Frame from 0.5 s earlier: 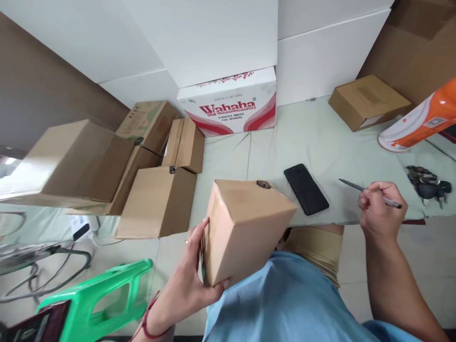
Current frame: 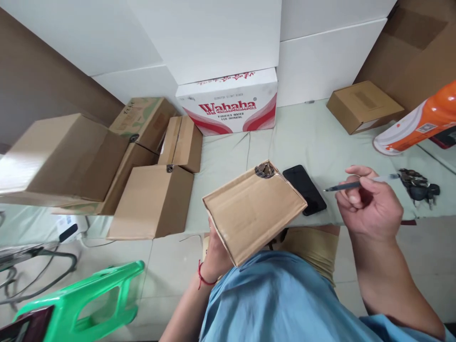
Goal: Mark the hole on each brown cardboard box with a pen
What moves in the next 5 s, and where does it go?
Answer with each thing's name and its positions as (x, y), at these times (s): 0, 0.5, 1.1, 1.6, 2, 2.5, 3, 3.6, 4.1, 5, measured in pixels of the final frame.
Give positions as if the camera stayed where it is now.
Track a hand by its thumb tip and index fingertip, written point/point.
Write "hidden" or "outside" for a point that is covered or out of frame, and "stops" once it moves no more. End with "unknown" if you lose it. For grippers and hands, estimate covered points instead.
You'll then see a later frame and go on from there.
plain brown cardboard box with a torn corner hole: hidden (249, 212) (248, 204) (247, 204) (247, 203) (248, 206) (248, 206) (248, 206) (252, 203) (252, 203)
pen with black grip: (360, 183) (284, 169) (281, 189) (278, 191) (283, 190) (252, 211) (229, 198) (205, 201) (299, 193) (340, 190)
right hand: (359, 180)/(351, 177) (269, 170)/(267, 170) (271, 183)/(269, 180) (275, 185)/(272, 187) (284, 182)/(281, 181) (279, 192)/(275, 194) (271, 184)/(269, 182) (270, 185)/(267, 181) unknown

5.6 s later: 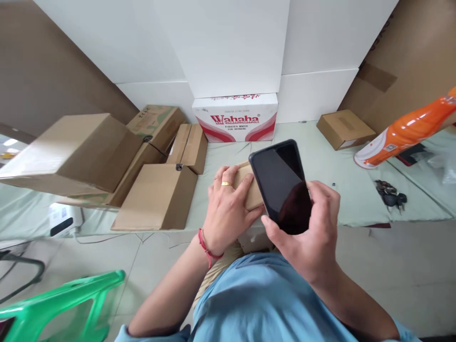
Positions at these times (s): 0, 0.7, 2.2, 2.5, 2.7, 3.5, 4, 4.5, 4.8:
plain brown cardboard box with a torn corner hole: (246, 185) (221, 199) (167, 131) stops
black smartphone: (281, 188) (303, 194) (288, 195) stops
small brown printed cardboard box: (345, 128) (345, 128) (342, 126) (328, 138) (301, 152) (237, 179) (240, 185) (230, 188) (238, 201)
left hand: (257, 202)/(254, 178) (199, 215)/(179, 186) (255, 212)/(257, 204) (254, 212)/(257, 203) (254, 213)/(258, 203) (218, 197)/(221, 191) (231, 198)/(221, 188) (206, 200)/(207, 203) (215, 208)/(223, 207)
right hand: (266, 214)/(300, 180) (294, 203)/(311, 191) (322, 135)/(334, 123) (303, 152)/(311, 142) (287, 165)/(287, 155) (250, 181)/(256, 168) (260, 195)/(259, 191) (259, 203)/(251, 188) (257, 217)/(250, 201)

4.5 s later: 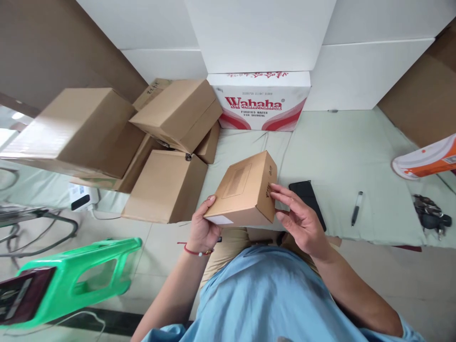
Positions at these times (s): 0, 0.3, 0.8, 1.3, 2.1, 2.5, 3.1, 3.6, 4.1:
pen with black grip: (357, 208) (357, 208) (357, 208) (357, 208) (359, 200) (354, 199) (257, 176) (252, 168) (261, 178)
small brown printed cardboard box: (244, 190) (254, 207) (248, 196) (252, 226) (252, 208) (251, 205) (247, 203) (245, 198) (246, 198)
left hand: (216, 197)/(217, 199) (225, 205)/(232, 203) (234, 212)/(223, 200) (213, 207)/(214, 217) (247, 200)/(238, 184) (245, 190)/(241, 181) stops
right hand: (277, 215)/(269, 196) (273, 233)/(269, 216) (288, 228)/(287, 205) (287, 217)/(281, 202) (347, 200)/(361, 195) (352, 195)/(356, 184) (252, 170)/(256, 173) (252, 170)/(257, 156) (259, 171)/(260, 180)

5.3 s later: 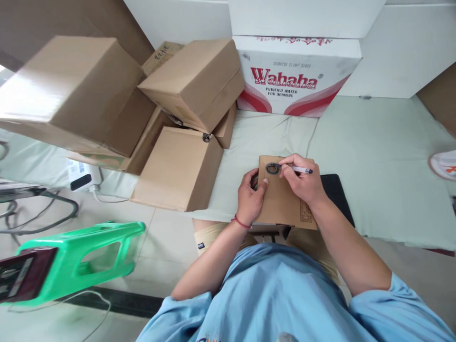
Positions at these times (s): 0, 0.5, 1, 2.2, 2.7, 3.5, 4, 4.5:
pen with black grip: (295, 169) (299, 170) (361, 170) (375, 187) stops
black smartphone: (336, 197) (336, 197) (336, 197) (329, 198) (348, 199) (274, 183) (331, 184) (344, 206)
small brown printed cardboard box: (285, 193) (285, 193) (287, 192) (286, 192) (285, 191) (296, 185) (285, 191) (285, 191)
right hand: (285, 166)/(280, 168) (292, 169)/(288, 174) (348, 166)/(343, 159) (320, 204)/(339, 200) (336, 206)/(356, 197) (266, 197)/(285, 185) (310, 191)/(339, 179) (331, 207)/(354, 201)

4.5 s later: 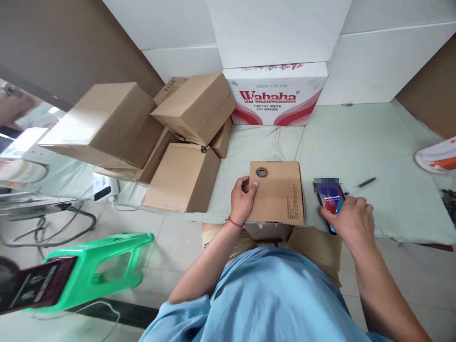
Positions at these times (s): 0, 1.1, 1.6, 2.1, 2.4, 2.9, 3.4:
plain brown cardboard box with a torn corner hole: (195, 107) (195, 107) (195, 107) (203, 106) (260, 150) (272, 156) (280, 169)
black smartphone: (331, 203) (342, 203) stops
small brown printed cardboard box: (276, 193) (369, 140) (382, 115) stops
plain brown cardboard box with a small corner hole: (182, 177) (182, 177) (182, 177) (182, 177) (194, 204) (192, 190) (192, 190)
left hand: (258, 181)/(252, 179) (272, 209)/(272, 207) (201, 170)/(195, 160) (210, 126)/(193, 103) (238, 172)/(245, 155) (253, 187)/(250, 183) (251, 205)/(250, 187)
right hand: (322, 206)/(344, 199) (388, 145)/(396, 141) (352, 153)/(353, 147) (315, 208)/(310, 211) (317, 200)/(312, 203) (323, 153)/(321, 146) (304, 202)/(299, 203)

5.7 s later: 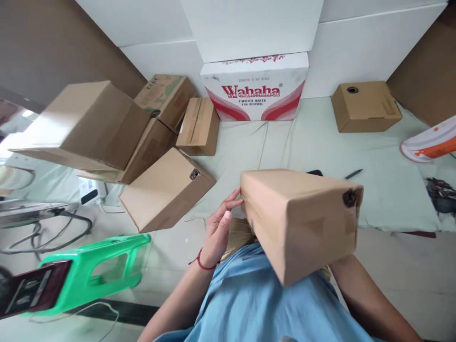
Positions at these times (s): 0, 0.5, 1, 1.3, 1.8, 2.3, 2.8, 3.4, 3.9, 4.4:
plain brown cardboard box with a torn corner hole: (299, 220) (259, 216) (253, 199) (253, 192) (257, 190) (257, 187) (254, 191) stops
pen with black grip: (351, 176) (351, 176) (351, 176) (345, 178) (352, 173) (363, 183) (324, 177) (346, 193) (339, 200) (318, 197)
left hand: (228, 210)/(243, 203) (216, 202)/(233, 200) (230, 229)/(208, 183) (230, 211)/(242, 199) (281, 226)/(276, 194) (270, 214)/(277, 189) (266, 216)/(278, 194) stops
right hand: (335, 206)/(300, 197) (298, 202)/(286, 187) (295, 200)/(282, 191) (352, 181)/(347, 171) (359, 180)/(362, 178) (323, 176)/(320, 173) (285, 173)/(282, 167) (301, 174)/(299, 171) (292, 181)/(290, 177) (284, 181)/(282, 172)

